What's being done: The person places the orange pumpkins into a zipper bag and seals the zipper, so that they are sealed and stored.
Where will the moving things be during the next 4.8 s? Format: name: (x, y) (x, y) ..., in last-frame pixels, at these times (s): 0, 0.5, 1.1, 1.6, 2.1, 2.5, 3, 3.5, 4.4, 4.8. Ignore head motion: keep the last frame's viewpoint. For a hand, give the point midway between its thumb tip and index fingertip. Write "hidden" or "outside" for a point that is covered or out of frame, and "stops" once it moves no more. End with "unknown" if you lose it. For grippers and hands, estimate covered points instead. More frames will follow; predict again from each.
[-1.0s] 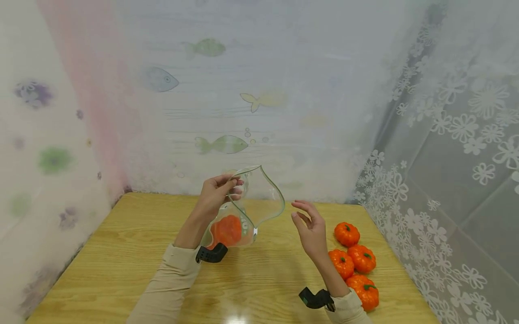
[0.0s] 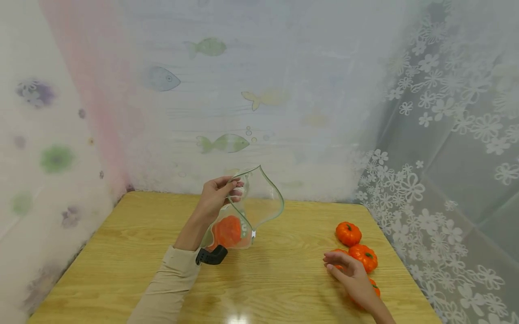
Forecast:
clear zipper bag: (242, 211) (241, 209) (251, 227) (250, 226) (255, 234) (258, 238) stops
orange pumpkin: (227, 230) (225, 230) (237, 250) (236, 250) (242, 259) (246, 264) (244, 264) (243, 262) (243, 264) (243, 266)
orange pumpkin: (373, 289) (373, 289) (373, 289) (375, 297) (362, 288) (352, 290) (345, 281) (336, 276) (333, 263) (328, 251)
left hand: (237, 180) (235, 180) (242, 195) (241, 195) (243, 202) (246, 205) stops
right hand: (324, 259) (333, 265) (365, 275) (365, 294) (357, 285) (351, 288) (341, 278) (333, 274) (329, 261) (325, 249)

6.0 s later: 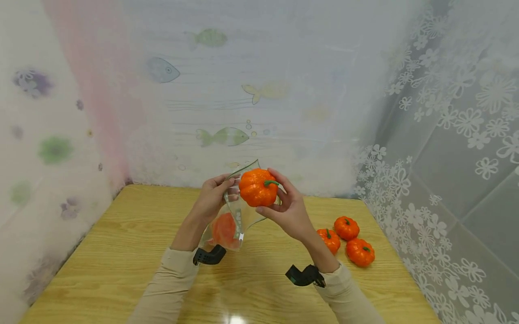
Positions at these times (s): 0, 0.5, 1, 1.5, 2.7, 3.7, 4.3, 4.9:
clear zipper bag: (235, 210) (242, 199) (242, 202) (244, 208) (242, 205) (241, 195) (230, 187) (232, 188)
orange pumpkin: (224, 229) (233, 218) (227, 218) (231, 227) (230, 222) (228, 218) (222, 219) (221, 219)
orange pumpkin: (258, 188) (260, 179) (260, 190) (260, 194) (256, 195) (249, 200) (236, 196) (237, 198)
left hand: (236, 177) (236, 165) (240, 166) (240, 172) (241, 170) (230, 164) (212, 163) (215, 162)
right hand: (261, 188) (260, 178) (258, 189) (258, 193) (253, 195) (294, 187) (315, 217) (319, 232)

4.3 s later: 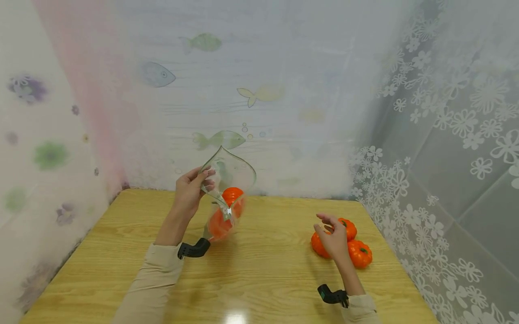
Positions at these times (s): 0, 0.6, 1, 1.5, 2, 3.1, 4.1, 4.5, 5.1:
clear zipper bag: (227, 192) (229, 193) (230, 196) (229, 197) (228, 197) (230, 202) (230, 202) (232, 208) (236, 213)
orange pumpkin: (220, 225) (218, 225) (219, 229) (220, 230) (219, 230) (222, 235) (220, 235) (223, 243) (227, 250)
orange pumpkin: (233, 201) (234, 203) (235, 206) (235, 207) (233, 207) (236, 212) (235, 213) (239, 219) (242, 226)
orange pumpkin: (322, 244) (322, 240) (327, 244) (329, 246) (327, 245) (331, 247) (324, 246) (333, 253) (335, 259)
left hand: (208, 168) (211, 167) (212, 172) (211, 173) (209, 172) (212, 177) (213, 177) (213, 183) (218, 188)
right hand: (313, 220) (317, 235) (319, 241) (320, 240) (320, 240) (321, 241) (314, 243) (313, 244) (307, 249)

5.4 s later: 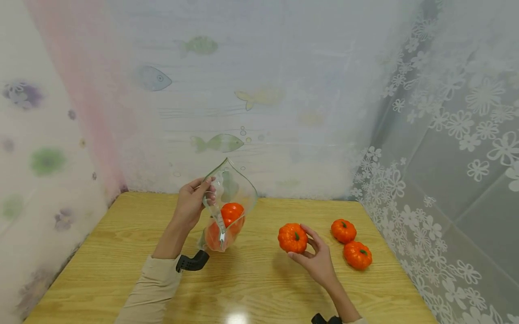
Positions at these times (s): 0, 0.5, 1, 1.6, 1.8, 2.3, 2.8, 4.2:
orange pumpkin: (293, 239) (283, 229) (272, 228) (260, 213) (252, 210) (238, 193) (237, 199) (238, 201)
left hand: (211, 179) (209, 176) (209, 176) (213, 177) (214, 178) (217, 179) (218, 177) (223, 177)
right hand: (292, 238) (283, 230) (273, 227) (263, 212) (255, 209) (241, 191) (238, 196) (236, 200)

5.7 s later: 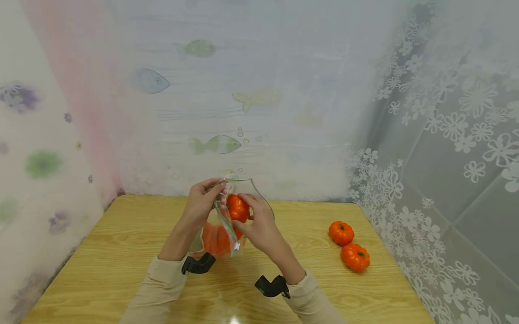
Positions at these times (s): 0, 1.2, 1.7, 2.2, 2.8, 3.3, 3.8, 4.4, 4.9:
clear zipper bag: (227, 220) (226, 212) (219, 209) (217, 206) (222, 205) (219, 212) stops
orange pumpkin: (235, 231) (234, 228) (230, 224) (228, 220) (230, 225) (232, 228) (232, 229) (229, 233) (229, 233)
orange pumpkin: (238, 208) (228, 201) (219, 198) (216, 195) (216, 205) (213, 218) stops
left hand: (224, 182) (212, 176) (199, 176) (198, 171) (205, 166) (197, 175) (198, 179) stops
right hand: (232, 208) (263, 209) (313, 231) (344, 245) (357, 257) stops

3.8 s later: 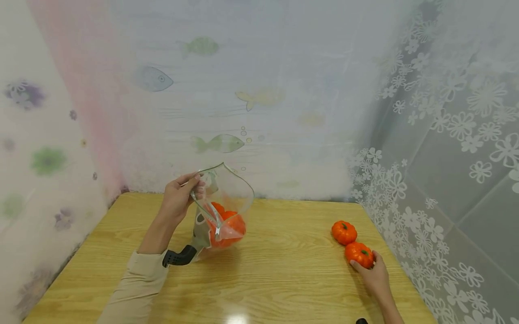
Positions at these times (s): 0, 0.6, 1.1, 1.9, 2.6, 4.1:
orange pumpkin: (359, 257) (358, 256) (358, 255) (356, 250) (336, 249) (287, 256)
right hand: (362, 255) (360, 255) (360, 254) (358, 250) (337, 250) (290, 258)

